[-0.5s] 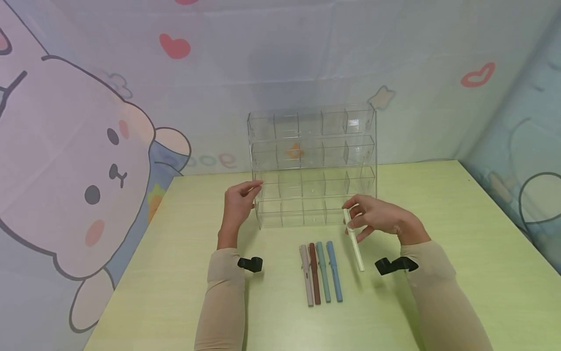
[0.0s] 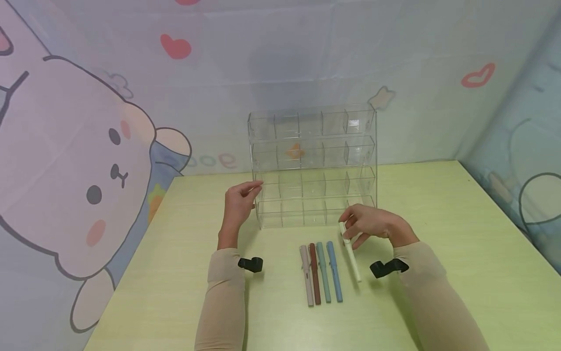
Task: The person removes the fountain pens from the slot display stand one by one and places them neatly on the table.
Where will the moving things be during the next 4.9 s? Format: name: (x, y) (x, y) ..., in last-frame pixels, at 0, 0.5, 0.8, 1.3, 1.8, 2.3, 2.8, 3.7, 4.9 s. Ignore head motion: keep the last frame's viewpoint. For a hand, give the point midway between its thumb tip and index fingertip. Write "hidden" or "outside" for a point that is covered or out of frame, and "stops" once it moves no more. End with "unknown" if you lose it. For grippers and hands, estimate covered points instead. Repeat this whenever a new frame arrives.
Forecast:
white fountain pen: (350, 252) (347, 257) (347, 262) (346, 266) stops
right hand: (336, 225) (334, 230) (333, 232) (332, 238) (332, 238) (332, 242) (332, 240) (331, 239) (335, 233)

